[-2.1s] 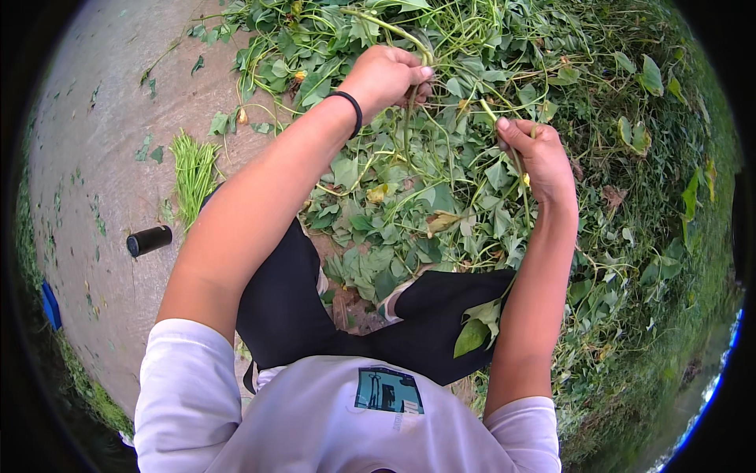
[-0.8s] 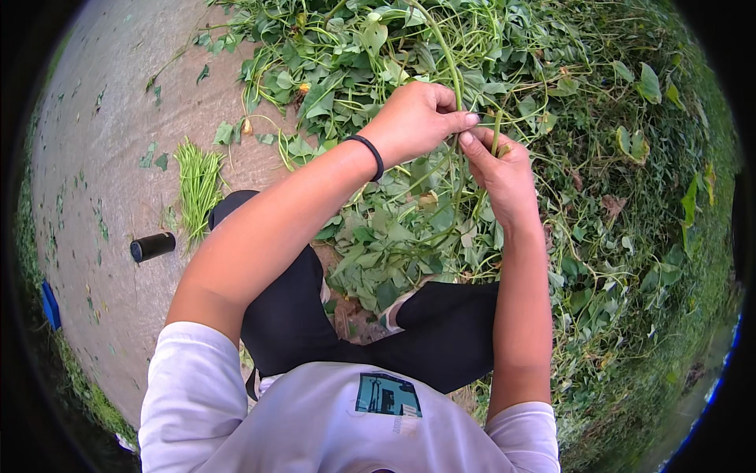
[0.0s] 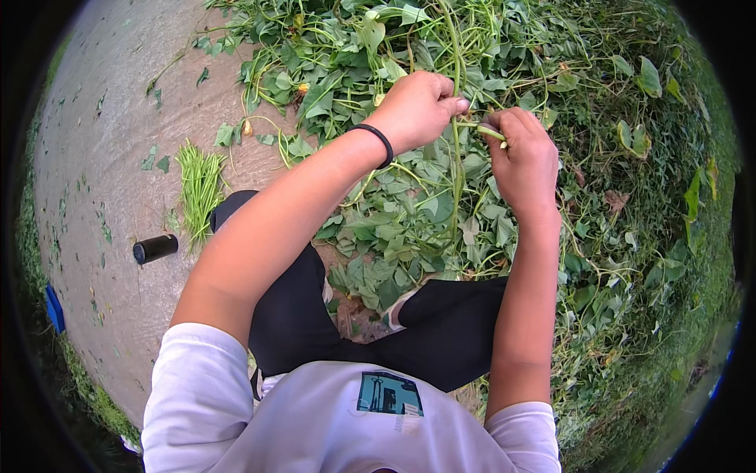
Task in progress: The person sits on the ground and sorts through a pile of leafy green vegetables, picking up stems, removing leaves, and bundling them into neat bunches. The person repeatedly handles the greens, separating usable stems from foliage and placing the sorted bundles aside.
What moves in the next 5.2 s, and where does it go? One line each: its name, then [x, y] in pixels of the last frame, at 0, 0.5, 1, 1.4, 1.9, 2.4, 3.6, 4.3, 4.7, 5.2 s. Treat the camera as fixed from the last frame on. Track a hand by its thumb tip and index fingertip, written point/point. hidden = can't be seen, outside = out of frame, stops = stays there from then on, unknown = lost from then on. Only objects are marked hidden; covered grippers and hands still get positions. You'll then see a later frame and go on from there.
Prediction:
bunch of green leaf stalks: [501, 144] [495, 148] [543, 141] [496, 160] [492, 154] [502, 152] [545, 136] [499, 225] [637, 385] [602, 210]
long green vine with yellowed leaf: [456, 112] [452, 132] [464, 137] [447, 128] [432, 87] [454, 102] [454, 143] [445, 181] [657, 339] hidden
left hand: [466, 106]/[455, 115] [461, 130]/[449, 142] [470, 130]/[464, 155] [465, 113]/[448, 133] [432, 41]/[425, 68] [473, 108]/[467, 120] [457, 185]/[435, 188] [445, 253]/[446, 249] [375, 164]/[372, 159] [419, 135]/[410, 125]
right hand: [489, 131]/[495, 123] [486, 138]/[487, 127] [521, 125]/[526, 125] [461, 160]/[463, 154] [464, 144]/[480, 149] [472, 143]/[476, 143] [522, 123]/[520, 129] [478, 218]/[487, 204] [639, 364]/[640, 372] [600, 194]/[587, 197]

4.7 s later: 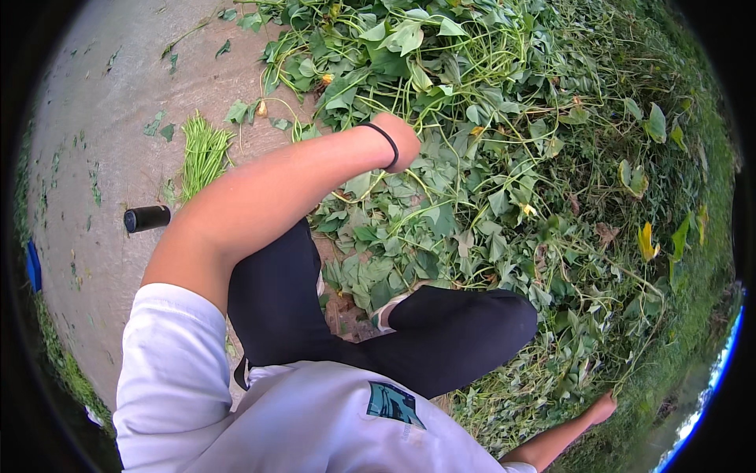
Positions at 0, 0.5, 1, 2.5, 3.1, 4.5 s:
bunch of green leaf stalks: [610, 402] [594, 235] [527, 177] [556, 190] [544, 160] [512, 163]
curved leafy green vine: hidden [417, 134] [506, 151] [496, 158] [491, 160] [484, 117]
left hand: [389, 164]/[386, 159] [428, 143]/[419, 131] [509, 168]/[484, 178] [499, 165]/[496, 170] [508, 165]/[502, 176] [495, 121]/[490, 121]
right hand: [613, 383]/[613, 390] [594, 220]/[582, 222] [514, 155]/[510, 171] [564, 157]/[548, 145] [537, 137]/[541, 130] [495, 133]/[484, 146]

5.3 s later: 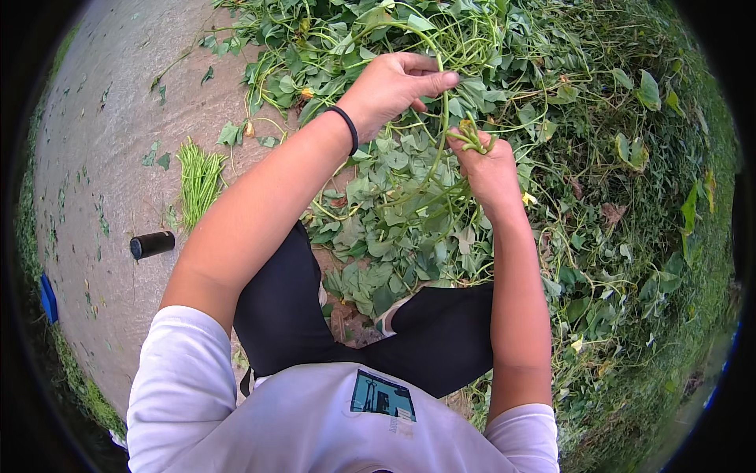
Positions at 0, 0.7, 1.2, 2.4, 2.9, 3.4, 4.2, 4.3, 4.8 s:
bunch of green leaf stalks: [475, 148] [537, 154] [490, 157] [467, 169] [539, 160] [541, 188] [531, 170] [528, 169] [520, 171]
curved leafy green vine: [444, 89] [447, 116] [456, 119] [428, 131] [442, 145] [518, 129] hidden hidden hidden
left hand: [454, 86]/[445, 85] [458, 123]/[439, 135] [457, 136]/[441, 132] [456, 140]/[426, 155] [458, 172]/[426, 178] [442, 173]/[427, 163] [406, 169]/[391, 155] [405, 164]/[389, 152] [449, 89]/[436, 89]
right hand: [449, 137]/[445, 144] [507, 140]/[502, 142] [478, 155]/[479, 152] [458, 159]/[458, 143] [514, 139]/[511, 142] [522, 172]/[523, 173] [532, 159]/[529, 161] [528, 159]/[525, 161] [505, 163]/[505, 163]

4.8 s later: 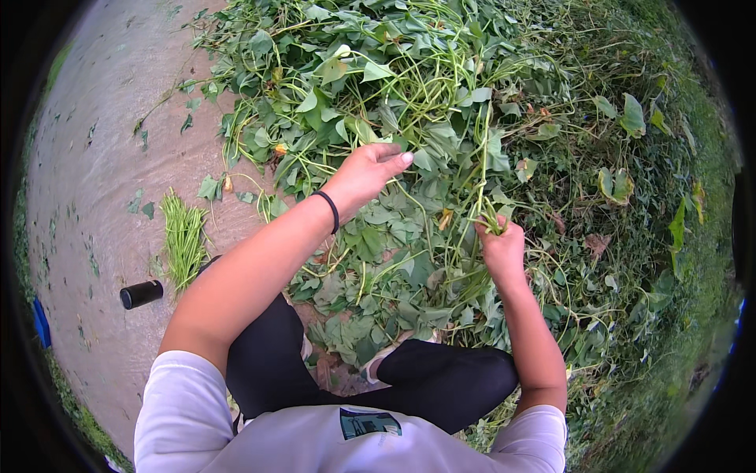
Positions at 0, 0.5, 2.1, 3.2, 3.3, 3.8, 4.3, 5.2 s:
bunch of green leaf stalks: [493, 228] [545, 220] [510, 213] [476, 228] [466, 229] [491, 236] [463, 236] [545, 217]
long pale green branching vine: hidden [321, 163] [410, 213] [404, 160] [410, 178] [412, 196] [405, 197] [390, 196]
left hand: [414, 157]/[402, 151] [317, 167]/[317, 162] [415, 201]/[408, 215] [396, 142]/[403, 154] [427, 184]/[423, 196] [417, 183]/[421, 198] [421, 211]/[414, 204] [381, 241]/[385, 232]
right hand: [477, 221]/[477, 221] [526, 220]/[529, 216] [485, 202]/[483, 196] [446, 217]/[442, 213] [441, 220]/[437, 216] [456, 227]/[455, 216] [443, 235]/[441, 225] [541, 219]/[539, 207]

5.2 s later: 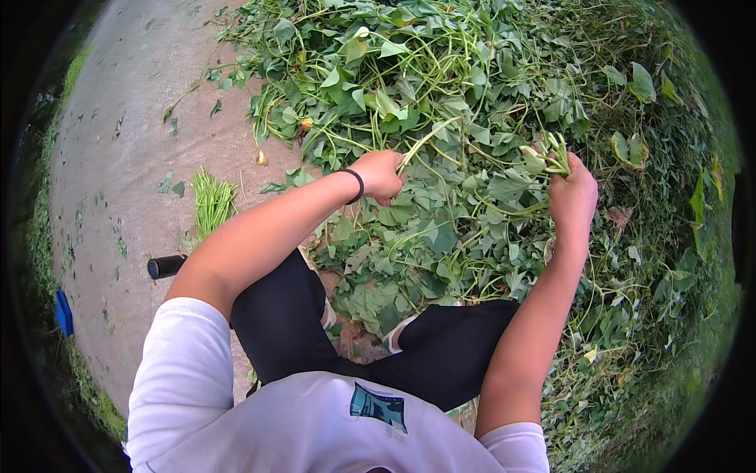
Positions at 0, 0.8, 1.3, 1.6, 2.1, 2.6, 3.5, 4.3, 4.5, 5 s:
bunch of green leaf stalks: [558, 168] [539, 168] [549, 164] [534, 164] [605, 178] [495, 169] [367, 121] [388, 136] [391, 136] [379, 139]
short leafy vine piece: hidden [435, 91] [442, 170] [453, 161] [400, 123] hidden hidden hidden hidden hidden
handful of green leaves: hidden hidden hidden hidden hidden hidden [446, 179] [459, 206] [459, 208] [496, 214]
left hand: [404, 196]/[408, 188] [430, 89]/[423, 88] [443, 181]/[447, 200] [455, 167]/[464, 183] [414, 118]/[429, 131] [500, 227]/[489, 140] [368, 70]/[370, 96] [412, 105]/[422, 119] [414, 101]/[414, 125] [407, 102]/[397, 127]
right hand: [554, 170]/[551, 158] [530, 165]/[534, 159] [534, 157]/[536, 160] [500, 144]/[502, 130] [585, 155]/[588, 153] [483, 134]/[476, 133] [466, 152]/[463, 154] [445, 175]/[451, 168] [438, 172]/[444, 167] [423, 184]/[426, 180]

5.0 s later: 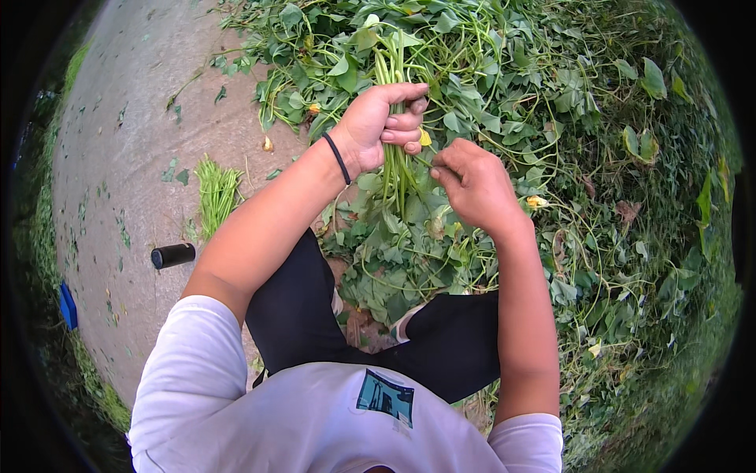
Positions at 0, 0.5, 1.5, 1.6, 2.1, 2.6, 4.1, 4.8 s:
bunch of green leaf stalks: [396, 122] [351, 96] [353, 96] [358, 101] [372, 114] [390, 115] [341, 89] [359, 89]
handful of green leaves: [515, 203] [561, 212] [448, 195] [437, 202] [439, 201] [493, 150] [509, 171] [419, 168]
left hand: [426, 85]/[415, 110] [366, 40]/[362, 63] [347, 27]/[350, 56] [354, 30]/[357, 63] [367, 35]/[368, 74] [387, 55]/[391, 78] [307, 44]/[325, 56] [319, 47]/[336, 58]
right hand: [440, 170]/[443, 166] [573, 173]/[557, 187] [442, 168]/[443, 159] [418, 181]/[424, 165] [422, 173]/[428, 154] [508, 130]/[508, 135] [533, 147]/[527, 154] [441, 133]/[446, 133]

